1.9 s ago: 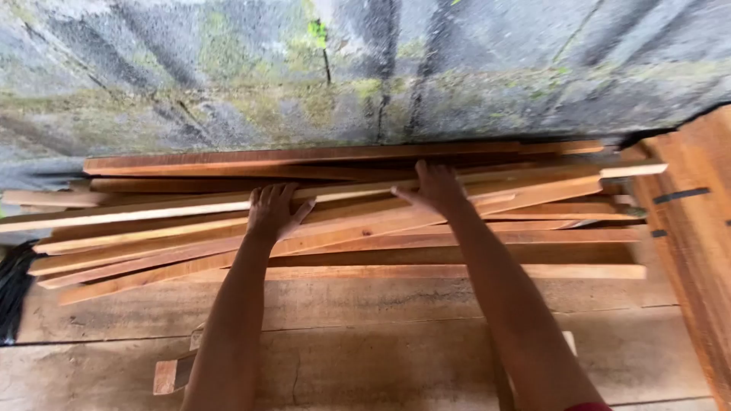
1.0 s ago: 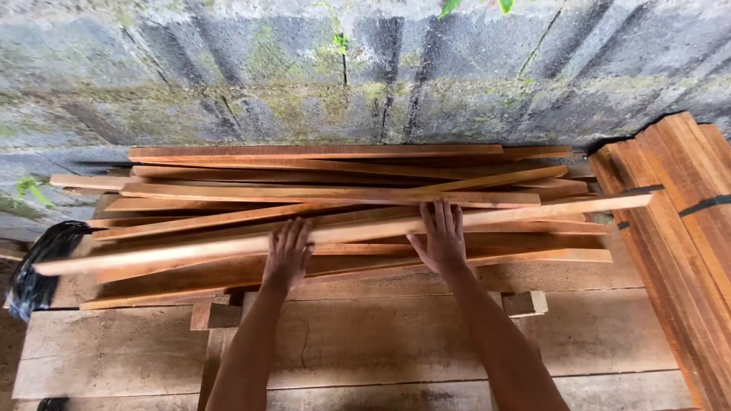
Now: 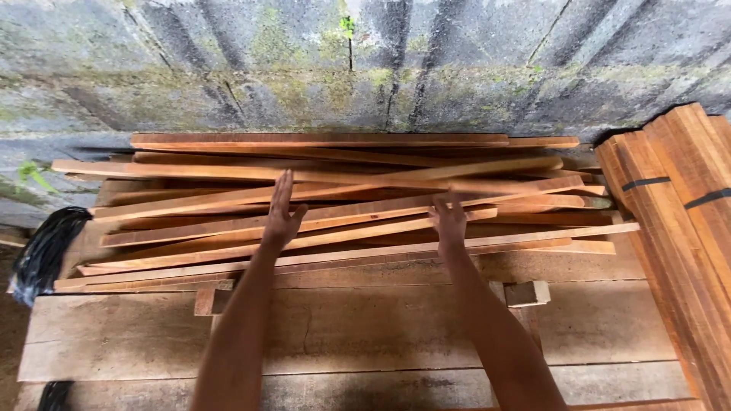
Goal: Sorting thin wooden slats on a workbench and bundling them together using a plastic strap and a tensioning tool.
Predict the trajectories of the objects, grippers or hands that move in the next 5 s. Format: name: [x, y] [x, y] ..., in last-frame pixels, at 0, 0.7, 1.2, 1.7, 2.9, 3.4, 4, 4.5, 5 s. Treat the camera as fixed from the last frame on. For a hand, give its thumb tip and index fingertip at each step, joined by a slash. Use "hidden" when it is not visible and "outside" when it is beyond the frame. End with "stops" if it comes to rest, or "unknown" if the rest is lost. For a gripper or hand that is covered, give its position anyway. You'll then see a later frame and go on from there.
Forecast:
pale cream wooden slat: [354, 256] [360, 249] [357, 254] [331, 125] [359, 139] stops
orange-brown wooden slat: hidden hidden hidden [343, 255] [350, 252] [345, 245] [336, 280] [353, 321] [367, 382]
tan-orange wooden slat: [326, 177] [328, 155] stops
left hand: [306, 209]/[293, 173] [308, 268]/[302, 247] [298, 266]/[299, 249] [263, 146]/[263, 122] [301, 258]/[296, 247] [297, 250]/[282, 234] [266, 283]/[246, 264] [301, 312]/[298, 288] [309, 376]/[302, 375]
right hand: [446, 189]/[435, 198] [422, 255]/[428, 235] [426, 258]/[427, 240] [443, 133]/[453, 113] [431, 249]/[435, 239] [455, 235]/[461, 215] [481, 272]/[491, 253] [474, 333]/[475, 324] [456, 370]/[469, 375]

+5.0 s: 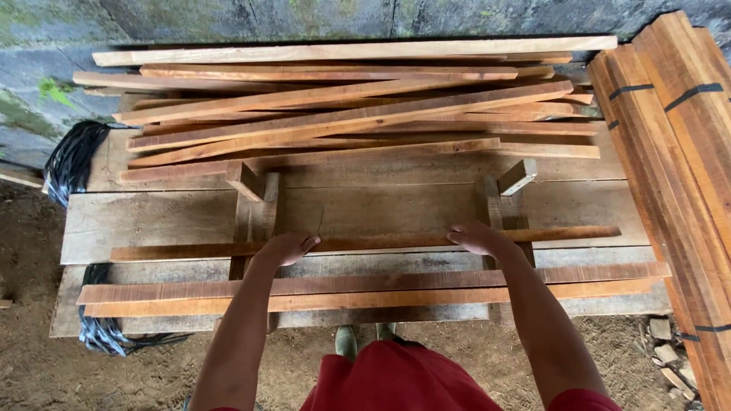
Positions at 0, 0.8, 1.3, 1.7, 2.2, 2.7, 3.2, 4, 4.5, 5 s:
orange-brown wooden slat: [368, 243] [365, 269] [362, 265] [363, 263] [360, 260] [361, 254] [361, 260] [365, 256] [367, 259] [370, 262]
left hand: [317, 242]/[310, 248] [313, 274]/[303, 281] [355, 272]/[342, 276] [316, 272]/[301, 274] [299, 270]/[294, 264] [297, 258]/[299, 245] [296, 261]/[299, 265] [316, 262]/[309, 254] [317, 264]/[308, 251] [317, 231]/[307, 228]
right hand: [445, 236]/[456, 244] [451, 268]/[459, 279] [413, 262]/[420, 271] [444, 264]/[452, 269] [455, 262]/[454, 262] [449, 250]/[451, 236] [452, 261]/[450, 265] [447, 252]/[450, 249] [450, 255]/[455, 253] [427, 216]/[445, 216]

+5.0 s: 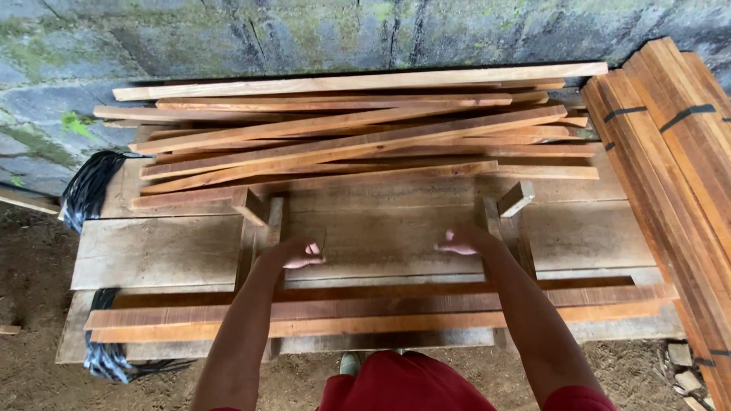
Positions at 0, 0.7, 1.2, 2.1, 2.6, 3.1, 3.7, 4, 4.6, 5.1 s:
reddish-brown saw-marked wooden slat: [356, 140] [356, 140] [363, 136] [366, 146] [368, 227] [375, 282] [369, 294] [369, 292] [365, 279] [365, 290]
left hand: [324, 263]/[314, 259] [313, 165]/[310, 144] [306, 156]/[304, 137] [319, 163]/[298, 143] [311, 237]/[295, 207] [324, 284]/[312, 276] [305, 298]/[309, 292] [303, 297]/[307, 290] [310, 285]/[307, 272] [294, 295]/[301, 290]
right hand: [433, 251]/[451, 250] [440, 142]/[443, 118] [445, 136]/[448, 121] [457, 154]/[462, 128] [472, 232]/[476, 213] [457, 282]/[463, 272] [467, 297]/[461, 288] [465, 299]/[460, 291] [462, 280]/[459, 268] [469, 297]/[462, 288]

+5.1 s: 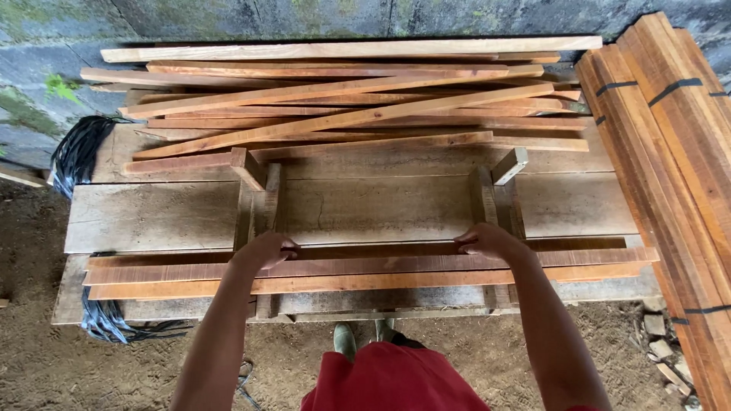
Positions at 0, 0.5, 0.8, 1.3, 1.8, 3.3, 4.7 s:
left hand: [288, 257]/[295, 253] [295, 251]/[291, 236] [296, 249]/[294, 252] [287, 255]/[290, 252] [293, 252]/[293, 256] [311, 243]/[307, 246] [286, 137]/[281, 109]
right hand: [462, 254]/[456, 247] [462, 249]/[466, 233] [453, 244]/[452, 235] [467, 249]/[461, 246] [465, 248]/[473, 247] [438, 241]/[446, 248] [410, 114]/[407, 85]

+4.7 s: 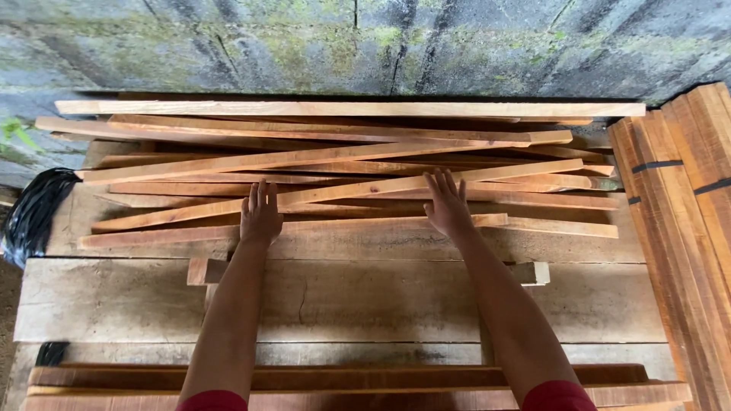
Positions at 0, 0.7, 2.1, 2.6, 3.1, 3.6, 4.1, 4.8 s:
orange wooden slat with dark knot: [343, 192] [352, 187] outside outside outside outside outside outside
left hand: [278, 215]/[272, 184] [286, 200]/[284, 190] [309, 355]/[292, 323] [310, 374]/[299, 354] [302, 378]/[298, 375] [308, 376]/[292, 367] [306, 387]/[302, 370] [308, 384]/[304, 381]
right hand: [427, 204]/[425, 171] [423, 189]/[431, 172] [481, 340]/[492, 311] [470, 386]/[478, 363] [472, 394]/[469, 379] [472, 401]/[478, 378] [473, 399]/[471, 380] [465, 378]/[475, 375]

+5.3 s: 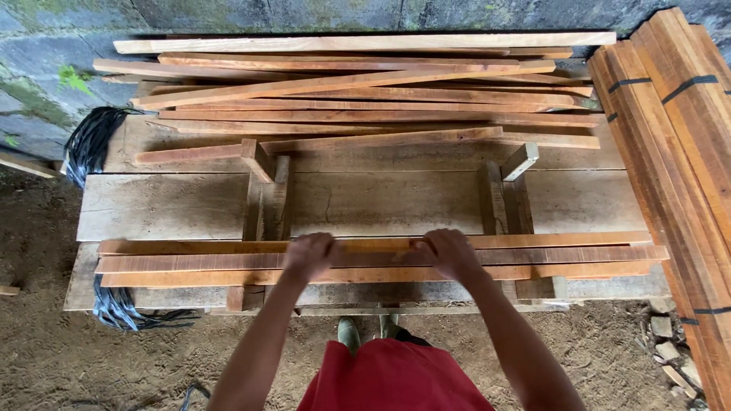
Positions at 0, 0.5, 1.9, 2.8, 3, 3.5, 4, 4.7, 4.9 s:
left hand: [336, 245]/[328, 247] [328, 247]/[317, 242] [323, 243]/[318, 242] [302, 242]/[296, 247] [293, 247]/[287, 253] [295, 240]/[290, 245] [299, 238]/[294, 240] [327, 255]/[316, 235] [327, 255]/[316, 235]
right hand: [419, 243]/[428, 244] [438, 247]/[444, 237] [439, 239]/[440, 230] [452, 240]/[457, 237] [462, 238]/[466, 238] [459, 239]/[473, 246] [459, 235]/[474, 240] [451, 243]/[464, 234] [452, 242]/[466, 233]

